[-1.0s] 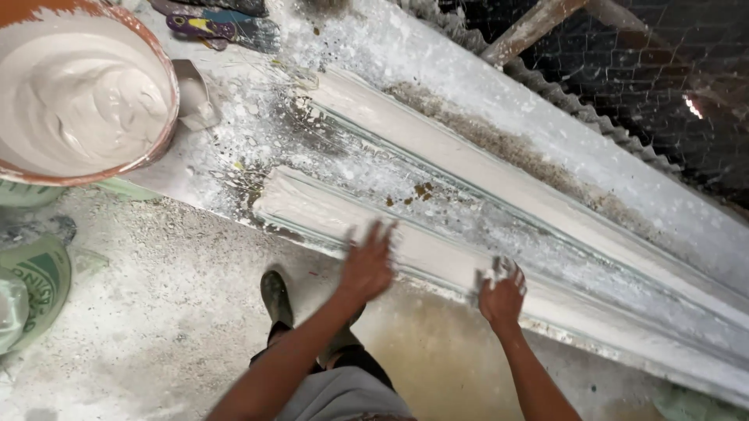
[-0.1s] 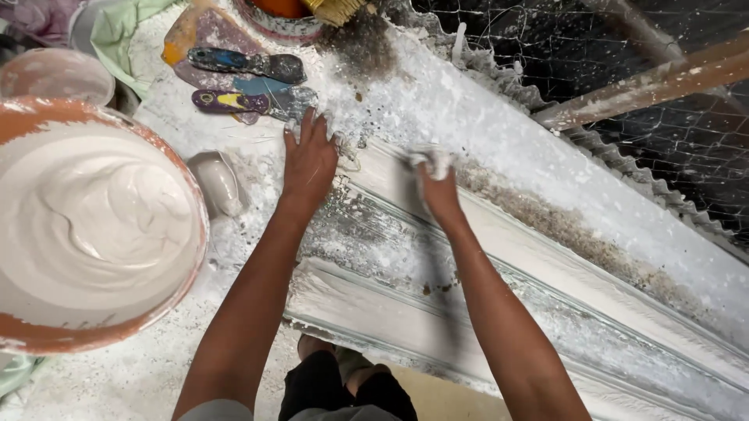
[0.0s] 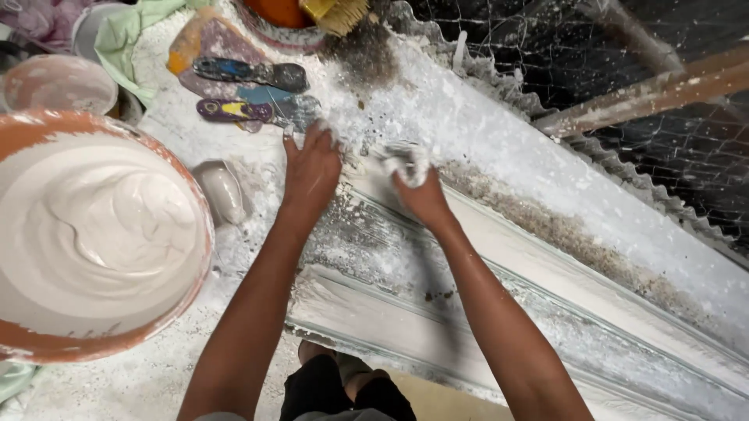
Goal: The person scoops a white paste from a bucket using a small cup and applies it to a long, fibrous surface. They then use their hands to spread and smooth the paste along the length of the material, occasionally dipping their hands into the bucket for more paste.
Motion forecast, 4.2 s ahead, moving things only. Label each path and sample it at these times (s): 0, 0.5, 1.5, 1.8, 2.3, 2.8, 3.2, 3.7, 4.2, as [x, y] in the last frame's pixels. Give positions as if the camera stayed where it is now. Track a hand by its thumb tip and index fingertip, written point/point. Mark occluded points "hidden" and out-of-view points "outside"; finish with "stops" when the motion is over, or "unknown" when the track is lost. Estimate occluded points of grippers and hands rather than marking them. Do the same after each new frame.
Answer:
left hand: [340, 153]/[336, 147] [339, 159]/[335, 161] [322, 147]/[316, 139] [326, 159]/[323, 153] [329, 163]/[327, 157] [364, 191]/[357, 165] [373, 200]/[366, 184] [445, 226]/[440, 198] [384, 190]/[377, 168]
right hand: [401, 163]/[413, 157] [349, 182]/[357, 168] [352, 161]/[354, 150] [397, 157]/[388, 157] [378, 171]/[394, 170] [382, 184]/[390, 170] [397, 188]/[408, 186] [524, 252]/[527, 248] [374, 179]/[382, 158]

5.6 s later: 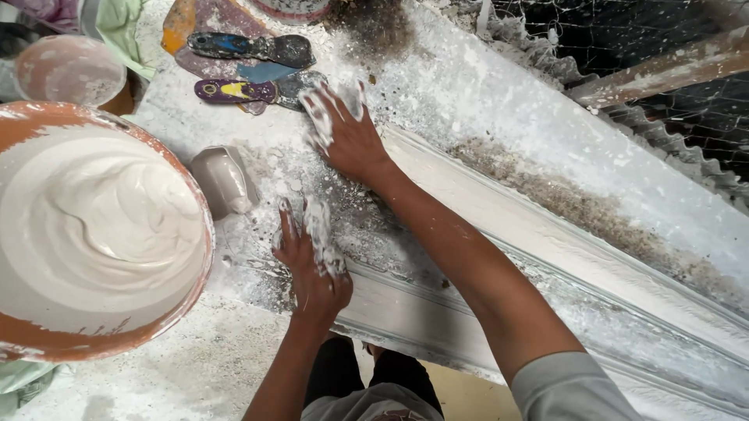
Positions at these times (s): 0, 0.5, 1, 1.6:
left hand: [335, 252]/[319, 213] [327, 267]/[305, 223] [343, 265]/[335, 222] [393, 313]/[388, 272]
right hand: [309, 135]/[309, 100] [434, 106]/[426, 106] [367, 179]/[387, 162] [567, 280]/[581, 252]

